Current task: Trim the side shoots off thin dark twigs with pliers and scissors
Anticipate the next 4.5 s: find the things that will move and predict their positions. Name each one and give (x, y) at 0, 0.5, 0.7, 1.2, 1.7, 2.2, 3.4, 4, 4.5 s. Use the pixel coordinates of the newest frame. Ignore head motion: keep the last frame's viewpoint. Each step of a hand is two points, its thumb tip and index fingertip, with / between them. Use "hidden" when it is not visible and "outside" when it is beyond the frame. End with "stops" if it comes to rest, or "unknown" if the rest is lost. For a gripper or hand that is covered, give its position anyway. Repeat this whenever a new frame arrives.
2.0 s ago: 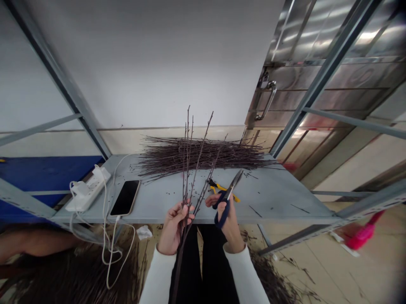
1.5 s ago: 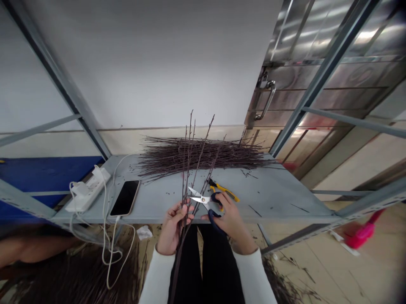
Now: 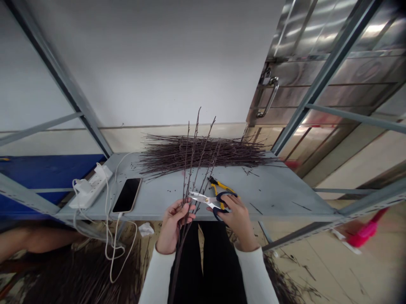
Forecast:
dark-handled scissors: (213, 203) (226, 202) (242, 198) (244, 197) (250, 199) stops
thin dark forked twig: (191, 187) (190, 185) (191, 185) (189, 184) (189, 185) (193, 183) (189, 188) (201, 185) (197, 183)
left hand: (192, 204)/(190, 201) (190, 204)/(189, 200) (191, 204)/(189, 200) (189, 204)/(188, 200) (188, 203)/(188, 200) (191, 205)/(190, 203) (185, 204)/(185, 202) (192, 209)/(191, 207) (187, 212)/(186, 212)
right hand: (212, 204)/(217, 203) (220, 201)/(230, 207) (233, 196)/(239, 203) (244, 199)/(247, 200) (249, 205)/(254, 203) (239, 194)/(238, 194) (203, 198)/(199, 196) (199, 200)/(197, 198) (200, 200)/(197, 200)

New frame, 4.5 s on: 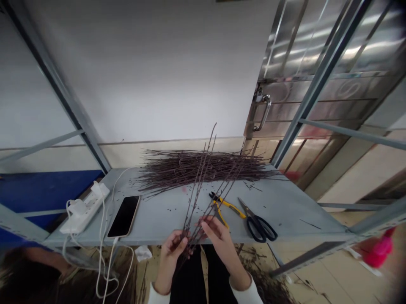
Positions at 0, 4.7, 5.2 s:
right hand: (204, 222)/(200, 221) (224, 250)/(223, 244) (223, 248)/(223, 243)

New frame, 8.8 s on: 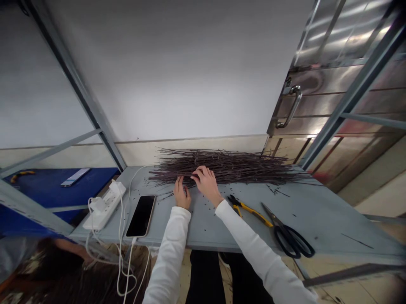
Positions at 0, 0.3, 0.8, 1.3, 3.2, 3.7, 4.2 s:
dark branched twig with curled shoots: hidden (211, 175) (216, 172) (225, 164) hidden (268, 201) (220, 173)
dark branched twig: hidden (214, 175) (219, 173) (228, 165) hidden (266, 206) (225, 176)
left hand: (187, 185)/(184, 175) (196, 182)/(189, 171) (194, 172)/(195, 170) (201, 173)/(201, 167) outside/(390, 289) (290, 202)/(278, 188) (239, 185)/(234, 168)
right hand: (192, 175)/(193, 174) (194, 175)/(194, 175) (201, 174)/(197, 174) (208, 160)/(205, 160) unknown

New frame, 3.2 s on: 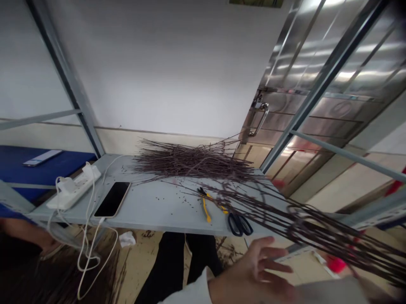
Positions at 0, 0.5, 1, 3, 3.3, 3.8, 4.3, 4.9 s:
dark branched twig with curled shoots: hidden (217, 185) (186, 162) hidden (177, 183) (177, 182) (179, 179) (181, 185)
dark branched twig: hidden (215, 188) (190, 165) (182, 182) (183, 183) (183, 182) (187, 178) (175, 180)
left hand: (293, 300)/(274, 240) (226, 183)/(223, 174) (199, 172)/(199, 160) unknown

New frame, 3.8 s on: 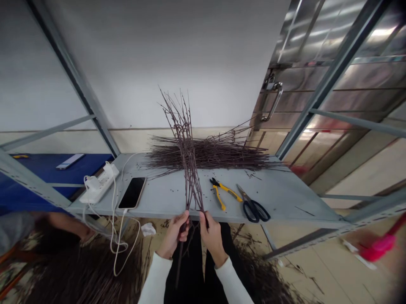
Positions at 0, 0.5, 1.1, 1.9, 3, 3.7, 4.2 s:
dark branched twig with curled shoots: (189, 173) (190, 170) (193, 176) (201, 168) (223, 163) (214, 156) (274, 173)
dark branched twig: (195, 173) (198, 169) (187, 172) (163, 179) (187, 154) (201, 152) (185, 150)
left hand: (190, 211)/(188, 223) (191, 228)/(189, 229) (187, 221)/(187, 224) (184, 223)/(185, 224) (206, 179)/(207, 184) (207, 185)/(207, 197) (200, 188)/(199, 202)
right hand: (201, 214)/(198, 220) (203, 213)/(199, 219) (202, 215)/(198, 218) (198, 220)/(195, 224) (222, 220)/(218, 226) (208, 181)/(209, 191) (239, 184)/(232, 199)

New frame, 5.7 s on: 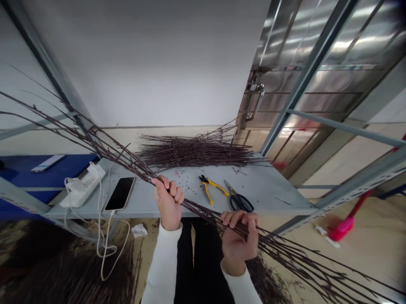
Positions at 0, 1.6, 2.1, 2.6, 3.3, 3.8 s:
dark branched twig with curled shoots: (285, 253) hidden hidden hidden (236, 157) (204, 144)
dark branched twig: (124, 159) (184, 154) (223, 158) (212, 156) hidden hidden
left hand: (152, 176)/(167, 190) (172, 181)/(171, 193) (207, 164)/(203, 162) (218, 176)/(219, 176) (199, 207)/(193, 221) (191, 198)/(188, 211)

